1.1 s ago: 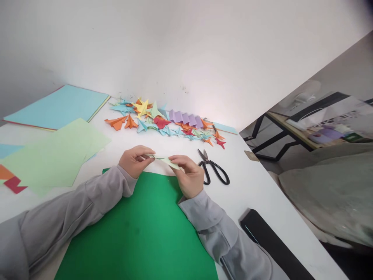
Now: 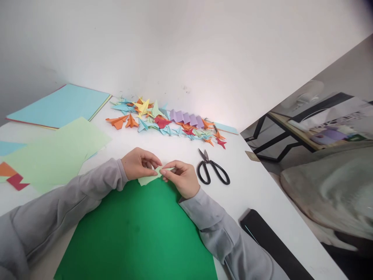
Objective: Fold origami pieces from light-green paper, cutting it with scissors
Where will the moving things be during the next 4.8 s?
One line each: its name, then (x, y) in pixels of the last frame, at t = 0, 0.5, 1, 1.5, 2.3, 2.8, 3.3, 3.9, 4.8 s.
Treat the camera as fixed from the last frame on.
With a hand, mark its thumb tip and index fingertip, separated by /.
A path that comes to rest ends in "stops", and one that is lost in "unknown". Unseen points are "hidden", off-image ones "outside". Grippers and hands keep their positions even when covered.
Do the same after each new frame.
light-green folded origami piece: (156, 173) (157, 162) (155, 159) (155, 159) (156, 162) (159, 168) (158, 166) (156, 163) (155, 162)
left hand: (159, 172)/(161, 164) (166, 167)/(160, 166) (164, 166)/(157, 163) (165, 166)/(160, 165) (165, 167)/(163, 163) (162, 171)/(159, 168) (163, 172)/(165, 168) (167, 169)/(165, 165) (161, 164)/(160, 161)
right hand: (161, 170)/(163, 167) (165, 161)/(168, 162) (161, 167)/(163, 162) (162, 166)/(164, 160) (162, 166)/(163, 162) (162, 172)/(163, 167) (162, 173)/(165, 170) (164, 169)/(166, 166) (169, 165)/(163, 161)

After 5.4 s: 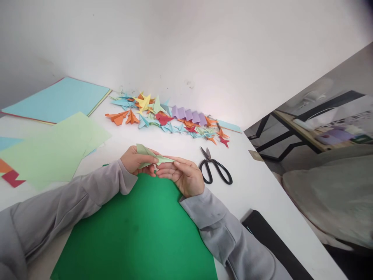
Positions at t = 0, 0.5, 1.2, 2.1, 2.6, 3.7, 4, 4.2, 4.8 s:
light-green folded origami piece: (156, 159) (156, 160) (160, 165) (156, 171) (158, 176) (157, 175) stops
left hand: (162, 161)/(161, 160) (164, 164)/(164, 162) (167, 165)/(168, 162) (153, 152)/(165, 165) (166, 178)/(164, 180) (168, 180)/(162, 178) (168, 178)/(162, 177) (168, 174)/(162, 177) (167, 173)/(160, 176)
right hand: (174, 163)/(164, 158) (168, 166)/(163, 161) (167, 165)/(168, 162) (170, 169)/(171, 167) (166, 176)/(164, 167) (163, 172)/(164, 173) (163, 171)/(163, 171) (166, 169)/(165, 171) (170, 167)/(168, 162)

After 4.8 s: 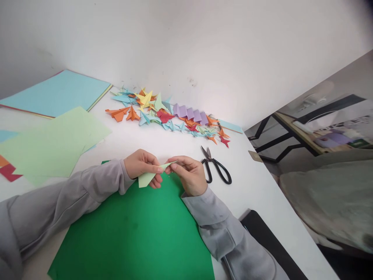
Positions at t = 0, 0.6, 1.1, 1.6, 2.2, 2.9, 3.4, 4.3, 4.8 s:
light-green folded origami piece: (156, 171) (156, 171) (157, 169) (161, 172) (166, 173) (160, 169) (160, 170) (161, 169) (165, 169)
left hand: (168, 170)/(160, 174) (167, 169)/(160, 172) (170, 167)/(162, 170) (170, 168)/(165, 174) (165, 166)/(157, 171) (154, 167)/(157, 172) (156, 170)/(154, 173) (154, 169)/(159, 171) (163, 168)/(165, 170)
right hand: (171, 165)/(169, 160) (173, 162)/(169, 159) (169, 165)/(167, 157) (168, 164)/(169, 168) (173, 162)/(175, 166) (168, 170)/(165, 171) stops

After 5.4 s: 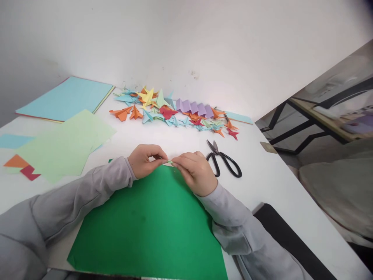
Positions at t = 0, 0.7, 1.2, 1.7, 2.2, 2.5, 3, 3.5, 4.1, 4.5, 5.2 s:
right hand: (175, 163)/(170, 163) (171, 166)/(166, 166) (169, 167)/(166, 170) (170, 166)/(167, 167) (172, 165)/(169, 164) (173, 165)/(170, 164) (175, 164)/(173, 163) (175, 163)/(173, 163) (175, 163)/(173, 163) (173, 165)/(171, 165) (168, 168)/(167, 167)

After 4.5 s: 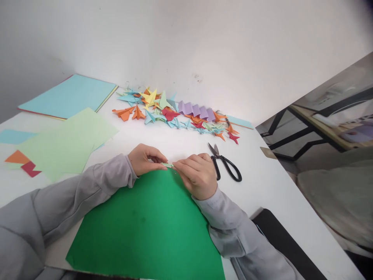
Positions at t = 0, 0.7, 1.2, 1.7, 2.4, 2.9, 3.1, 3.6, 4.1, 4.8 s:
light-green folded origami piece: (168, 165) (167, 165) (172, 167) (169, 165) (169, 168) (168, 169) (167, 170) (168, 181) (172, 171) (173, 170)
left hand: (167, 169)/(168, 164) (169, 166)/(169, 168) (168, 165)/(167, 168) (170, 167)/(169, 166) (175, 169)/(171, 162) (173, 166)/(170, 166) (172, 167)/(170, 167) (174, 177)/(170, 177) (177, 179)/(178, 173) (177, 172)/(178, 173)
right hand: (175, 166)/(173, 166) (170, 169)/(169, 168) (166, 171)/(165, 166) (171, 168)/(168, 170) (172, 162)/(169, 162) (171, 166)/(172, 165) (173, 165)/(173, 164) (169, 168)/(180, 185) (176, 162)/(182, 183) (181, 160)/(181, 181)

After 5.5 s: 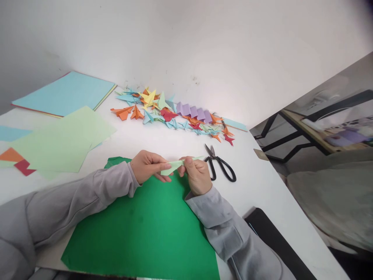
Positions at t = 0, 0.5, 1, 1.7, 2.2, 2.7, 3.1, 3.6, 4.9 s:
light-green folded origami piece: (175, 165) (170, 170) (168, 176) (170, 169) (174, 165) (175, 175) (174, 175) (170, 173) (167, 147)
left hand: (176, 167)/(172, 170) (174, 173)/(173, 172) (174, 174)/(171, 180) (176, 171)/(173, 172) (175, 168)/(175, 166) (174, 174)/(172, 176) (176, 173)/(169, 174) (177, 167)/(166, 174) (164, 147)/(163, 146)
right hand: (186, 156)/(181, 176) (175, 161)/(178, 183) (171, 167)/(178, 186) (178, 157)/(180, 179) (179, 160)/(178, 178) (169, 173)/(171, 182) (171, 169)/(172, 182) (174, 164)/(176, 178) (162, 151)/(163, 147)

